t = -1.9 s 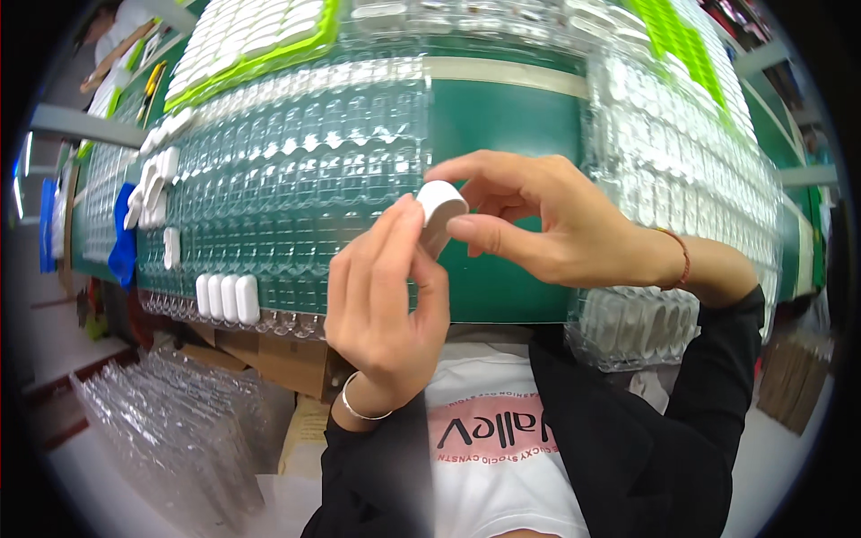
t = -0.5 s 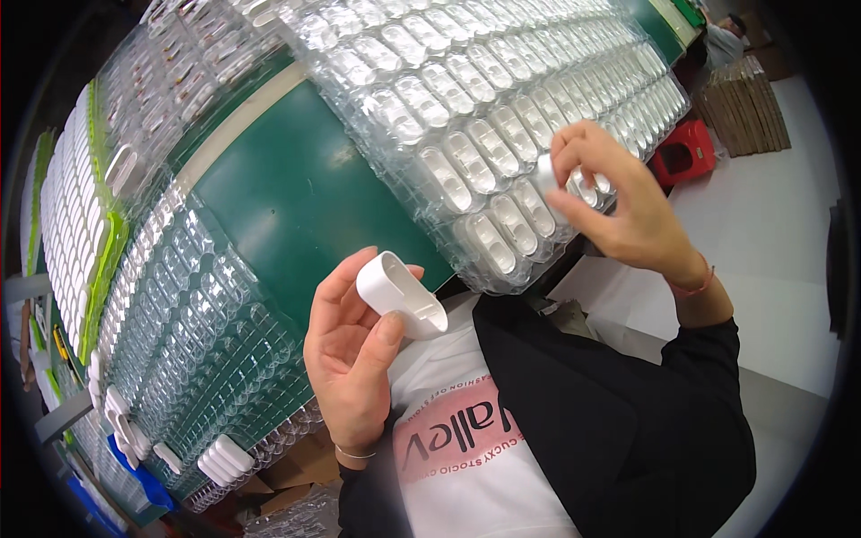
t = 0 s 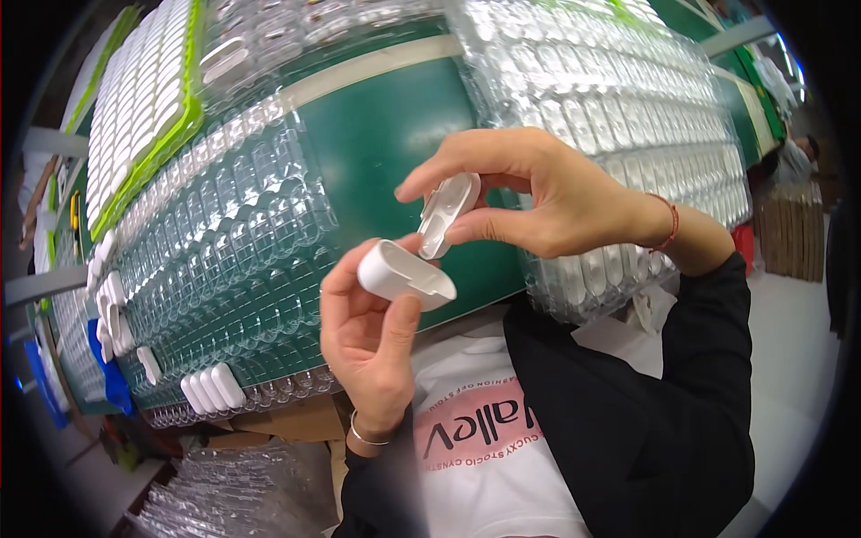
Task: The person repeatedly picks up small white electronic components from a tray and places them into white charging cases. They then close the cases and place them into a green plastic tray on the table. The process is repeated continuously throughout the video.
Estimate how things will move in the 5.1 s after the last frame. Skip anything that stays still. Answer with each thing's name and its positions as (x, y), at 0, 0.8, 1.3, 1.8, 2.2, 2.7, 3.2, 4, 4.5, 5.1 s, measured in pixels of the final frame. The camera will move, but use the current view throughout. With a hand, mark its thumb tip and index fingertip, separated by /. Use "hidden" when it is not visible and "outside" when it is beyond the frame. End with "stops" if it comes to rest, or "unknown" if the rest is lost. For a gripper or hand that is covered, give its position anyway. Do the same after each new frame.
white charging case body: (405, 276) (387, 265) (392, 260) (391, 256) (392, 256) (366, 253) (313, 292) (402, 258) (401, 252) (415, 276)
white charging case lid: (448, 215) (425, 218) (426, 219) (426, 216) (428, 213) (433, 211) (428, 212) (426, 233) (425, 231) (436, 244)
left hand: (416, 294)/(376, 240) (391, 280)/(350, 235) (402, 277)/(355, 234) (400, 273)/(355, 230) (390, 275)/(356, 229) (383, 269)/(344, 240) (328, 318)/(313, 306) (402, 268)/(379, 231) (405, 267)/(381, 231) (402, 290)/(395, 241)
right hand: (456, 236)/(423, 200) (419, 205)/(407, 234) (423, 214)/(406, 237) (423, 212)/(400, 231) (417, 205)/(407, 220) (419, 189)/(411, 219) (422, 190)/(410, 212) (419, 237)/(404, 233) (418, 240)/(404, 229) (429, 248)/(412, 248)

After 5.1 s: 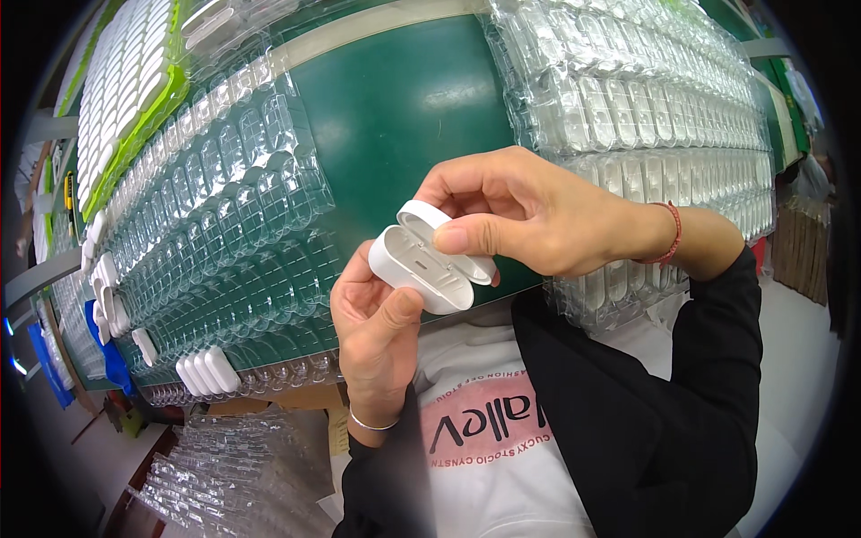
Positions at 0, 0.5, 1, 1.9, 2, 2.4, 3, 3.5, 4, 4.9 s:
white charging case body: (420, 272) (397, 259) (389, 245) (340, 263) (332, 262) (298, 269) (300, 264) (362, 280) (421, 283) (370, 299)
white charging case lid: (447, 239) (412, 219) (407, 207) (348, 217) (340, 213) (305, 230) (310, 229) (380, 244) (440, 250) (379, 264)
white electronic insert with battery: hidden hidden hidden outside outside outside outside outside (397, 63) (421, 117)
left hand: (404, 294)/(399, 226) (401, 278)/(332, 216) (413, 267)/(364, 219) (389, 280)/(298, 235) (381, 280)/(294, 231) (347, 276)/(246, 247) (352, 275)/(248, 242) (417, 297)/(305, 247) (464, 302)/(366, 245) (417, 300)/(314, 280)
right hand: (438, 247)/(418, 241) (438, 245)/(421, 211) (435, 277)/(444, 265) (363, 286)/(383, 270) (352, 285)/(373, 271) outside outside outside (431, 115)/(417, 77) (426, 114)/(436, 104)

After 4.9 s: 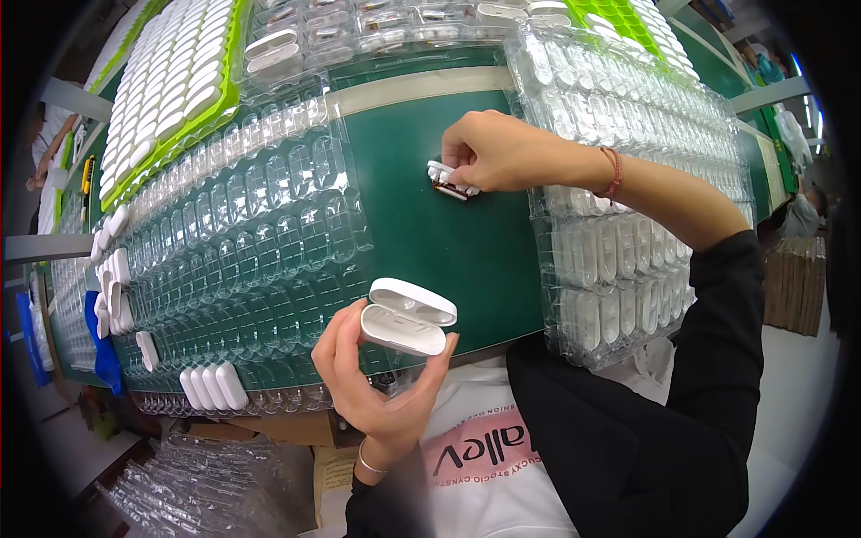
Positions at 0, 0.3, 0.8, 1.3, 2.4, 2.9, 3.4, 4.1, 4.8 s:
white charging case body: (402, 331) (388, 312) (420, 297) (422, 296) (430, 299) (427, 330) (469, 422) (463, 401) (460, 391)
white charging case lid: (413, 301) (398, 280) (414, 246) (415, 247) (422, 253) (431, 290) (471, 438) (461, 392) (458, 382)
white electronic insert with battery: (452, 180) (427, 218) (422, 276) (420, 280) (425, 283) (427, 344) hidden hidden hidden
left hand: (439, 336)/(360, 308) (429, 316)/(347, 291) (445, 294)/(377, 268) (443, 298)/(382, 273) (450, 295)/(398, 276) (472, 336)/(367, 315) (449, 440)/(456, 407) (457, 402)/(458, 385) (462, 394)/(458, 384)
right hand: (455, 178)/(462, 169) (447, 220)/(433, 213) (459, 278)/(441, 267) (455, 286)/(440, 276) (466, 283)/(443, 284) (448, 343)/(433, 340) (497, 434)/(475, 412) (478, 402)/(469, 391) (474, 389)/(471, 384)

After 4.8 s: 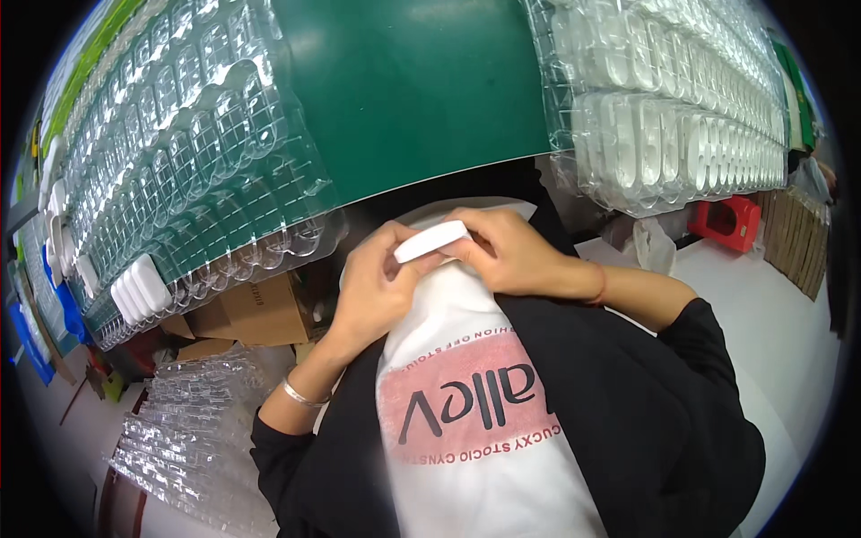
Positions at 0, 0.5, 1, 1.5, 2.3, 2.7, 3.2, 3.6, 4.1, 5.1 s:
white charging case body: (435, 254) (474, 269) (480, 275) (481, 279) (471, 270) (463, 268) (458, 252) (441, 248) (476, 266) (481, 254)
white charging case lid: (430, 241) (453, 235) (470, 245) (468, 259) (455, 250) (459, 255) (452, 231) (443, 268) (450, 250) (478, 234)
white electronic insert with battery: hidden (473, 268) (480, 275) (483, 282) (474, 272) (467, 263) (460, 253) (469, 259) (480, 267) hidden
left hand: (437, 257)/(431, 245) (432, 271)/(447, 250) (424, 264)/(415, 203) (442, 301)/(447, 241) (434, 287)/(424, 219) (434, 291)/(416, 220) (435, 264)/(435, 224) (422, 271)/(422, 237) (450, 279)/(452, 255) (453, 268)/(447, 213)
right hand: (453, 250)/(450, 243) (482, 292)/(470, 265) (492, 291)/(476, 249) (488, 282)/(473, 246) (481, 299)/(459, 235) (491, 292)/(451, 224) (480, 248)/(451, 209) (469, 250)/(437, 223) (486, 295)/(465, 237) (513, 279)/(494, 208)

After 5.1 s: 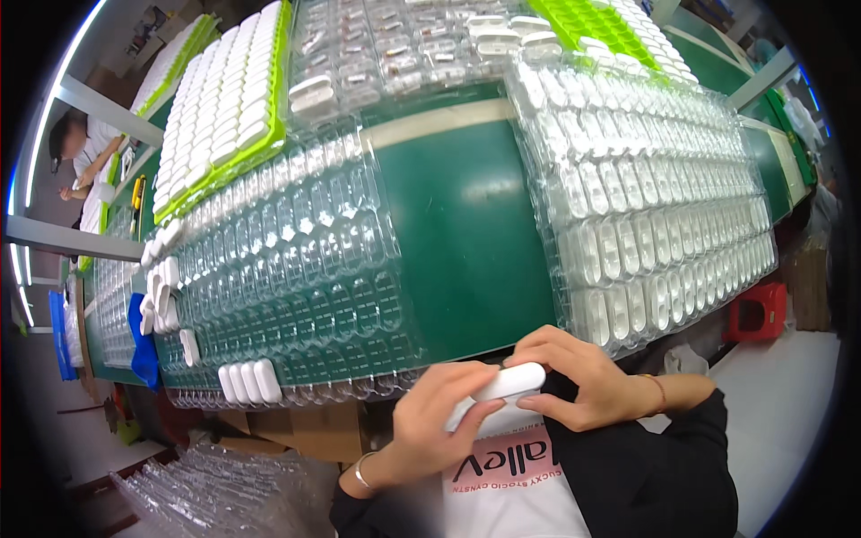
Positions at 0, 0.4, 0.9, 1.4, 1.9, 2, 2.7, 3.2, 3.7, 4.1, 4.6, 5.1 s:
white charging case body: (509, 390) (547, 242) (627, 51) (611, 54) hidden hidden hidden hidden hidden hidden hidden hidden
white charging case lid: (507, 381) (541, 238) (626, 48) (610, 51) hidden hidden hidden hidden hidden hidden hidden hidden
white charging case body: (190, 347) (190, 347) (190, 347) (190, 347) (190, 347) (190, 347) (248, 321) (476, 314) (523, 321) (524, 345) (526, 339) (513, 306)
white charging case lid: hidden hidden hidden hidden hidden hidden hidden hidden (662, 303) (658, 302) (672, 278) (542, 247)
left hand: (495, 398)/(493, 371) (486, 355)/(475, 325) (437, 322)/(435, 300) (449, 316)/(452, 296) (235, 383)/(231, 371) (213, 392)/(210, 383) (265, 323)/(239, 312) (465, 326)/(439, 291) (519, 333)/(478, 278) (519, 360)/(491, 301) (522, 350)/(495, 295) (520, 327)/(496, 280)
right hand: (525, 402)/(514, 368) (564, 242)/(552, 210) (628, 53)/(626, 44) (617, 52)/(612, 50) (642, 40)/(638, 33) (643, 35)/(641, 27) (565, 112)/(540, 93) (509, 345)/(484, 290) (678, 288)/(677, 283) (661, 302)/(666, 298) (668, 295)/(673, 286) (545, 273)/(514, 220)

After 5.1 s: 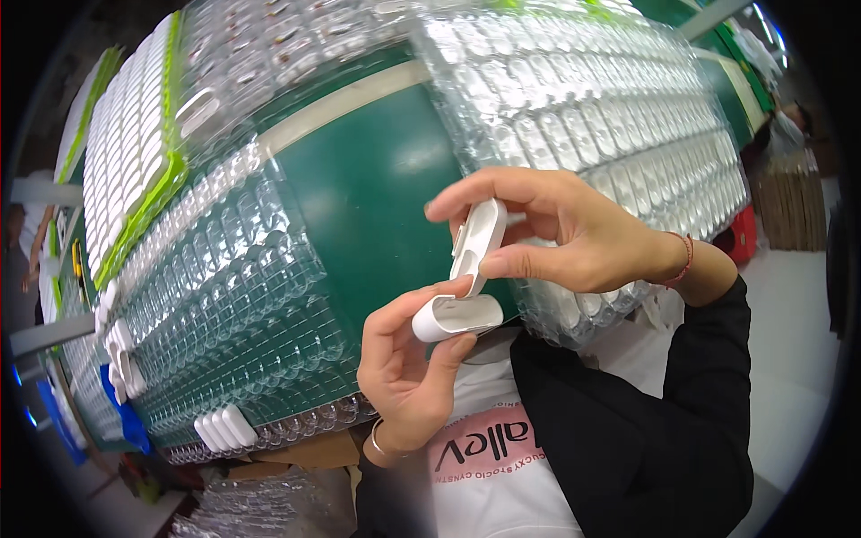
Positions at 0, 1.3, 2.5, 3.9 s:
white charging case body: (457, 317) (422, 292) (397, 305) (317, 326)
white charging case lid: (478, 245) (435, 270) (401, 267) (323, 297)
left hand: (470, 337)/(430, 290) (434, 310)/(398, 271) (410, 324)/(354, 285) (365, 334)/(277, 310)
right hand: (487, 277)/(438, 215) (436, 283)/(417, 259) (444, 289)/(426, 262) outside

